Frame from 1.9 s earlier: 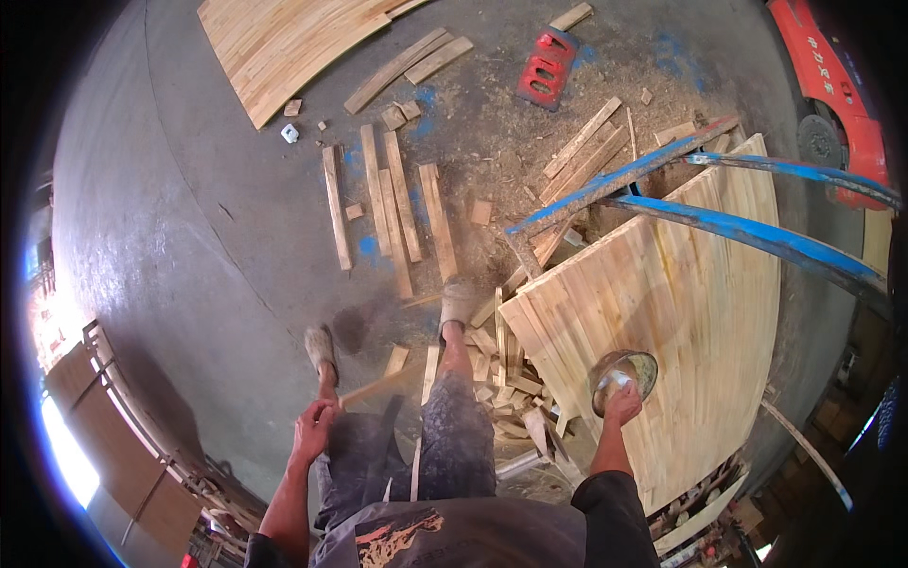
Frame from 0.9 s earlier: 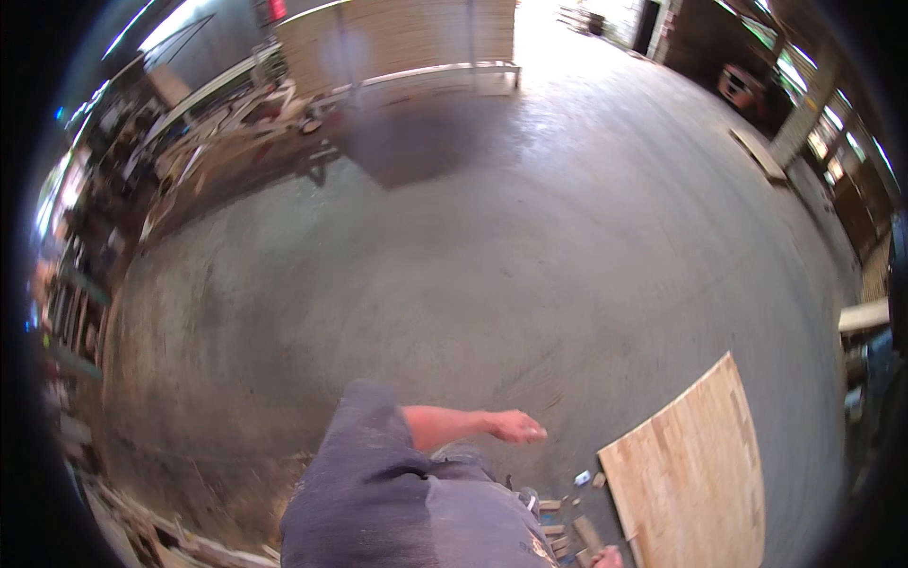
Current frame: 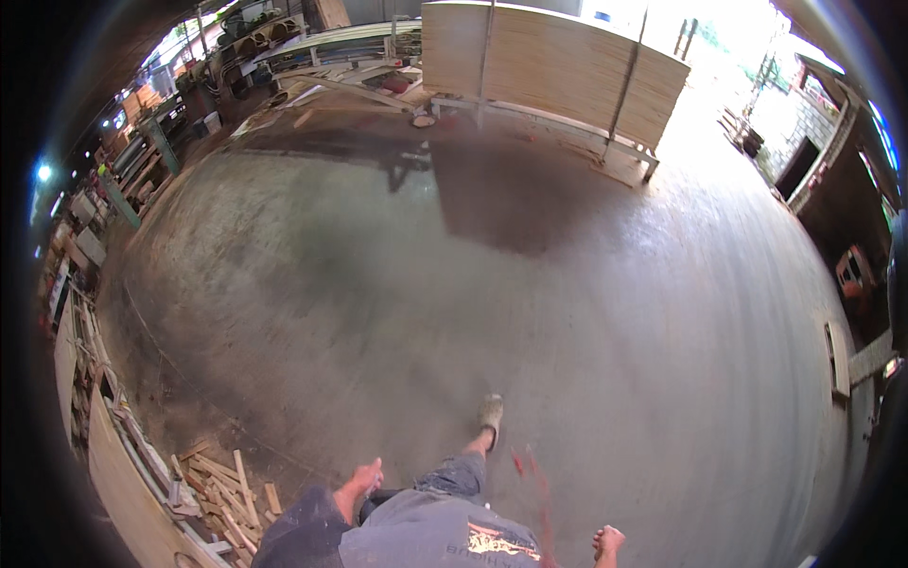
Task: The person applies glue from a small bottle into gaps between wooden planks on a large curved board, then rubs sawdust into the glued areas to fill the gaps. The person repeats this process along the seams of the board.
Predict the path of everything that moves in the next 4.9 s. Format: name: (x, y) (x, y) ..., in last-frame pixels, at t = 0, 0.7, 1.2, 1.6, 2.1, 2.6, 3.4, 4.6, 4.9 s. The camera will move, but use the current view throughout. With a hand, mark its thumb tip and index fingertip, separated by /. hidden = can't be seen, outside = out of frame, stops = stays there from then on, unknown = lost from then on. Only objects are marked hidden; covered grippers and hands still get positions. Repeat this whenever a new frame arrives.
small white glue bottle with green label: hidden (473, 215) (440, 189) (410, 109) (414, 100) (418, 107) (402, 60) (372, 69) (363, 114)
white glue bottle with long nozzle: hidden hidden hidden hidden (432, 116) (432, 116) hidden (331, 77) (297, 95)
left hand: (379, 459)/(381, 479) (472, 202)/(475, 218) (429, 181)/(439, 188) (413, 106)/(413, 110) (416, 99)/(414, 101) (420, 106)/(419, 107) (406, 56)/(407, 59) (363, 68)/(362, 71) (351, 117)/(351, 122)
right hand: (606, 528)/(602, 529) (590, 297)/(590, 300) (535, 122)/(533, 125) (499, 110)/(499, 113) (448, 104)/(451, 106) (441, 115)/(444, 115) (407, 49)/(407, 51) (336, 72)/(333, 72) (300, 90)/(299, 91)

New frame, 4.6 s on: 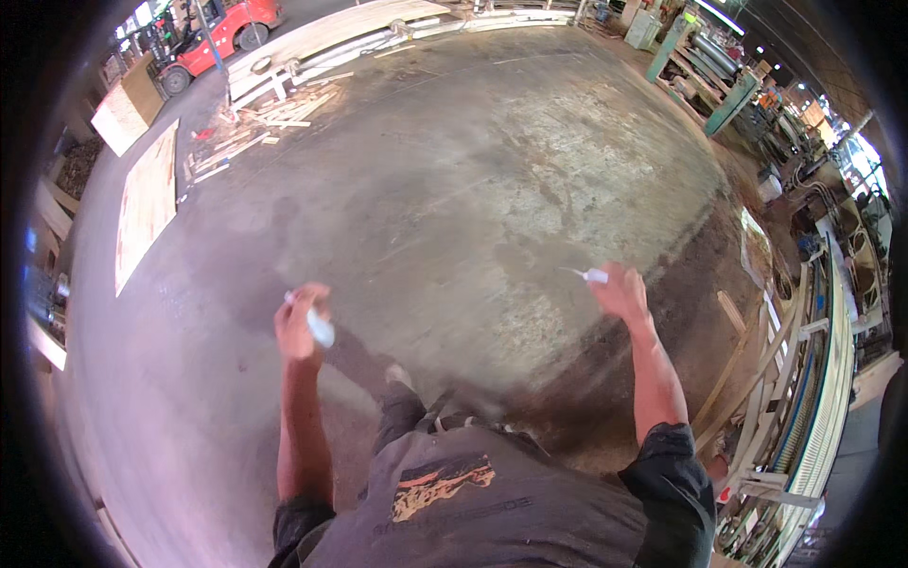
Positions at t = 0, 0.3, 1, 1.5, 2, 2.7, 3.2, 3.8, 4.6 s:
small white glue bottle with green label: (319, 329) (283, 278) (290, 113) (237, 102) (228, 69) (231, 72) (240, 76) (263, 60) (256, 67)
white glue bottle with long nozzle: (596, 275) (562, 179) (388, 89) (309, 55) (295, 52) (267, 52) (281, 51) stops
left hand: (307, 288)/(322, 290) (280, 245)/(286, 248) (289, 104)/(289, 102) (235, 97)/(233, 99) (229, 65)/(227, 63) (231, 69)/(230, 68) (241, 72)/(239, 71) (259, 57)/(259, 55) (251, 63)/(253, 61)
right hand: (589, 284)/(599, 278) (551, 176)/(559, 180) (385, 83)/(389, 83) (305, 52)/(311, 52) (290, 52)/(297, 50) (265, 54)/(269, 51) (279, 54)/(282, 51) (275, 52)/(278, 52) (258, 62)/(257, 63)

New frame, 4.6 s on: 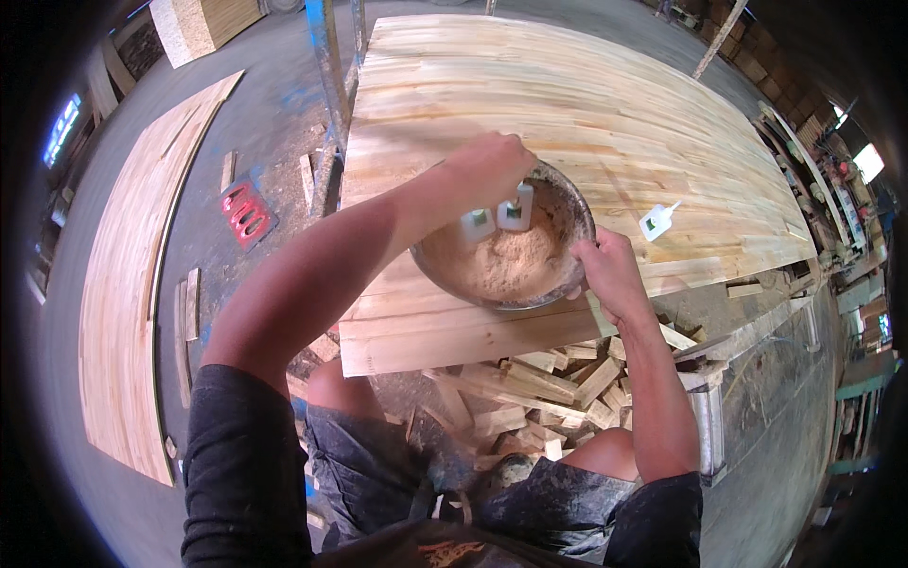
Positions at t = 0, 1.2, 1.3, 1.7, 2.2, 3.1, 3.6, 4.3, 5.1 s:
metal bowl of sawdust: (504, 236) (233, 384) (245, 359) (289, 376) (292, 384) stops
small white glue bottle with green label: (515, 209) (257, 331) (245, 338) (284, 368) stops
small white glue bottle with green label: (477, 223) (248, 354) (239, 360) (282, 384) stops
left hand: (509, 179)/(526, 168) (217, 418)/(213, 413) (239, 415)/(235, 409) (283, 409)/(289, 407) (528, 401)/(533, 387) (567, 346)/(577, 328) (570, 352)/(585, 344) (583, 354)/(593, 339) (588, 350)/(603, 346)
right hand: (575, 244)/(564, 248) (223, 321)/(229, 321) (239, 266)/(242, 266) (573, 251)/(569, 242) (619, 280)/(622, 269) (581, 328)/(589, 290) (579, 337)/(603, 301) (505, 365)/(535, 312) (596, 328)/(620, 293)

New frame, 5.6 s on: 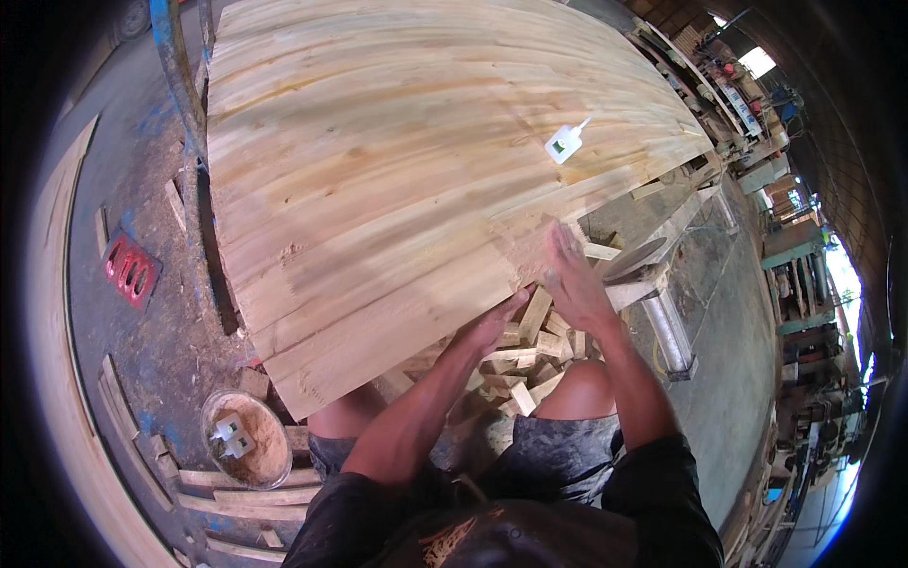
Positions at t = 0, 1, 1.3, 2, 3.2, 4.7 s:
white glue bottle with long nozzle: (565, 143) (565, 143) (565, 143) (565, 143) (552, 280) (444, 301)
left hand: (523, 289)/(531, 278) (543, 297)/(544, 278) (540, 301)/(540, 282) (525, 293)/(532, 283) (534, 293)/(541, 286) (532, 288)/(534, 271)
right hand: (547, 265)/(558, 225) (337, 441)/(293, 368) (328, 433)/(282, 366) (588, 171)/(605, 166) (547, 297)/(547, 263) (444, 322)/(429, 293)

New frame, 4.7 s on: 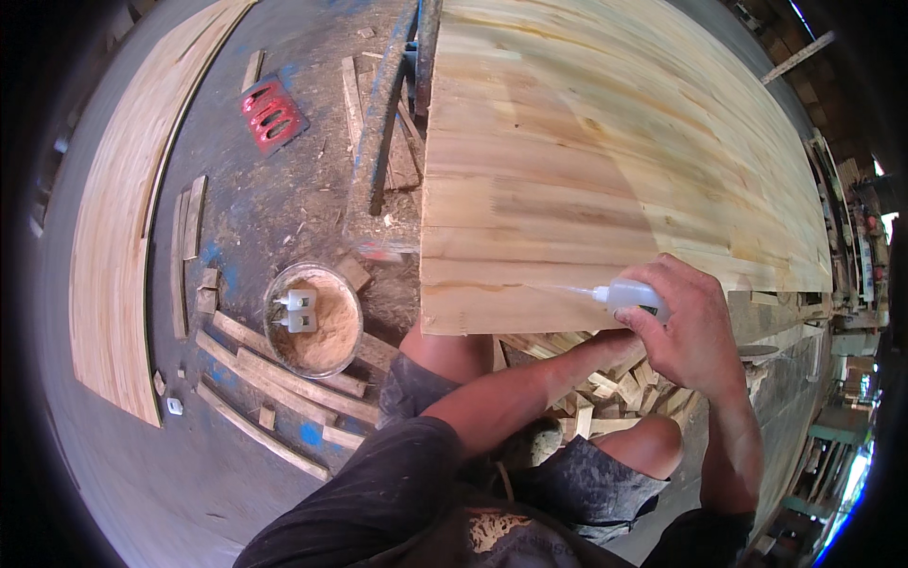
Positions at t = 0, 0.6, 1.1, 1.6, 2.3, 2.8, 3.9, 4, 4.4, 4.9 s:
white glue bottle with long nozzle: (634, 298) (692, 307) (725, 314) (745, 320) (763, 323) (769, 322) (698, 210) stops
left hand: (669, 329)/(673, 315) (672, 326)/(674, 311) (664, 328)/(670, 307) (663, 326)/(666, 311) (656, 326)/(659, 303) (651, 324)/(653, 297) (642, 315)/(649, 295) (642, 316)/(645, 293) (651, 325)/(656, 302) (644, 333)/(645, 320)
right hand: (628, 316)/(629, 284) (685, 320)/(688, 292) (715, 324)/(720, 301) (731, 328)/(737, 308) (751, 329)/(757, 312) (757, 325)/(765, 313) (678, 220)/(698, 214) (706, 254)/(727, 255) (701, 298)/(690, 294) (691, 297)/(685, 290)

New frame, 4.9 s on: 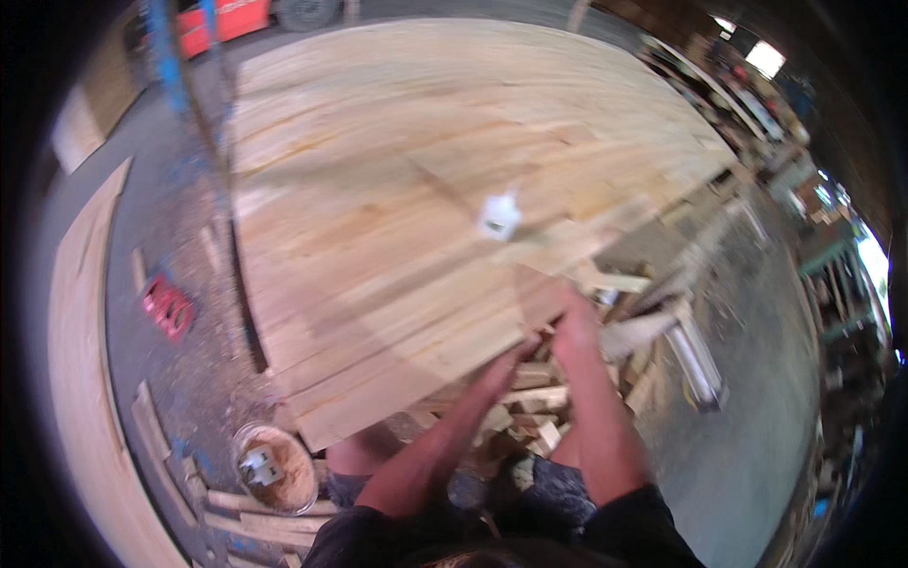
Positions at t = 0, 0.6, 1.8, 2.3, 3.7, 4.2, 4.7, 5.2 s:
large laminated wooden board: (454, 170) (454, 170) (454, 170) (454, 170) (446, 188) (434, 175) (456, 147) (428, 184)
left hand: (537, 340)/(537, 326) (523, 349)/(520, 338) (502, 347)/(511, 330) (507, 346)/(516, 337) (395, 416)/(371, 356) (366, 374)/(333, 309) (365, 366)/(329, 303) (239, 465)/(234, 464)
right hand: (564, 283)/(559, 278) (569, 282)/(562, 281) (559, 284)/(552, 283) (558, 285)/(552, 283) (564, 273)/(560, 270) (529, 242)/(549, 251) (557, 255)/(578, 263) (705, 350)/(727, 338)

